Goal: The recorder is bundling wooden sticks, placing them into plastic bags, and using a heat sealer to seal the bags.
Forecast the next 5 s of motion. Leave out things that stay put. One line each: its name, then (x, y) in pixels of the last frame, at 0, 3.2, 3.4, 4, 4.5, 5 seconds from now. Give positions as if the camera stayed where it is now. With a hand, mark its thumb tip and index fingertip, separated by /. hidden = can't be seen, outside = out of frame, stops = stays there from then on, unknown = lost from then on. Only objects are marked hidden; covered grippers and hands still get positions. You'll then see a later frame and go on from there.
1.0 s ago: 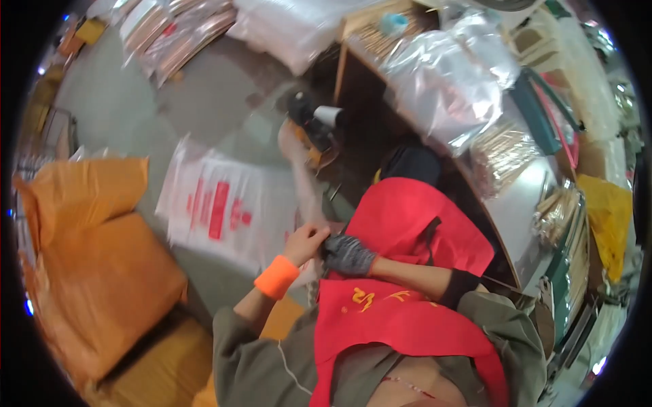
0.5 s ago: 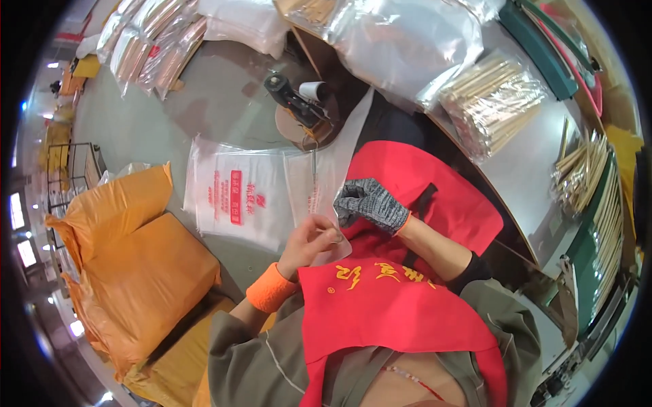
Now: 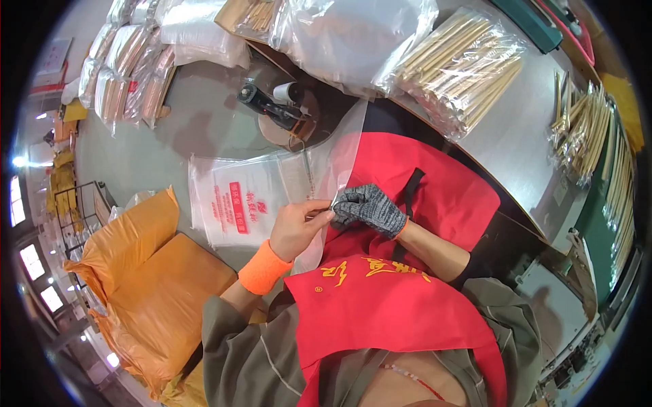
large clear plastic bag with red print: (324, 185) (242, 199) (238, 216) (324, 184) stops
sealed clear pack of wooden sticks: (458, 71) (252, 175) (247, 201) hidden hidden hidden
bunch of wrapped wooden sticks: (583, 127) (583, 127) (583, 127) (583, 127) (588, 127) (550, 89)
left hand: (329, 216)/(332, 204) (317, 250)/(326, 241) (303, 292)/(325, 286) (419, 156)/(421, 149) (566, 104)/(564, 78) (506, 84)/(487, 49)
right hand: (339, 210)/(336, 211) (358, 211)/(349, 212) (326, 243)/(321, 245) (537, 185)/(555, 187) (559, 178)/(566, 177) (546, 144)/(545, 133)

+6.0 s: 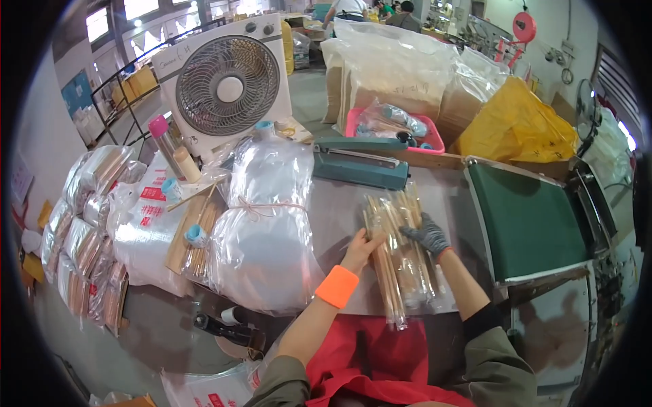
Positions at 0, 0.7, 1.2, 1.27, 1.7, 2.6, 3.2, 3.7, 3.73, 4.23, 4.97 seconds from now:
bunch of wrapped wooden sticks: (400, 254) (376, 344) (366, 357) (361, 356) (365, 351) (378, 347) (364, 350) (410, 273) (407, 273) (421, 307) (393, 238)
small clear plastic bag: hidden hidden hidden hidden (277, 256) (388, 317) (358, 323) (384, 263) (382, 265) (399, 270) (383, 232)
teal heat sealer: (361, 166) (361, 166) (361, 166) (361, 166) (361, 166) (361, 166) (361, 166) (361, 166) (361, 166) (361, 166) (381, 159)
left hand: (394, 234)/(380, 226) (368, 344)/(360, 309) (386, 330)/(363, 304) (382, 330)/(360, 304) (287, 265)/(284, 264) (346, 358)/(344, 354) (325, 370)/(327, 369) (338, 260)/(347, 248) (338, 266)/(346, 256) (349, 229)/(347, 224) (379, 207)/(377, 210)
right hand: (420, 224)/(429, 216) (394, 310)/(399, 280) (365, 315)/(355, 297) (362, 313)/(353, 299) (368, 305)/(365, 299) (387, 354)/(396, 334) (385, 367)/(386, 361) (425, 263)/(417, 250) (422, 266)/(414, 254) (462, 210)/(475, 193) (424, 134)/(429, 127)

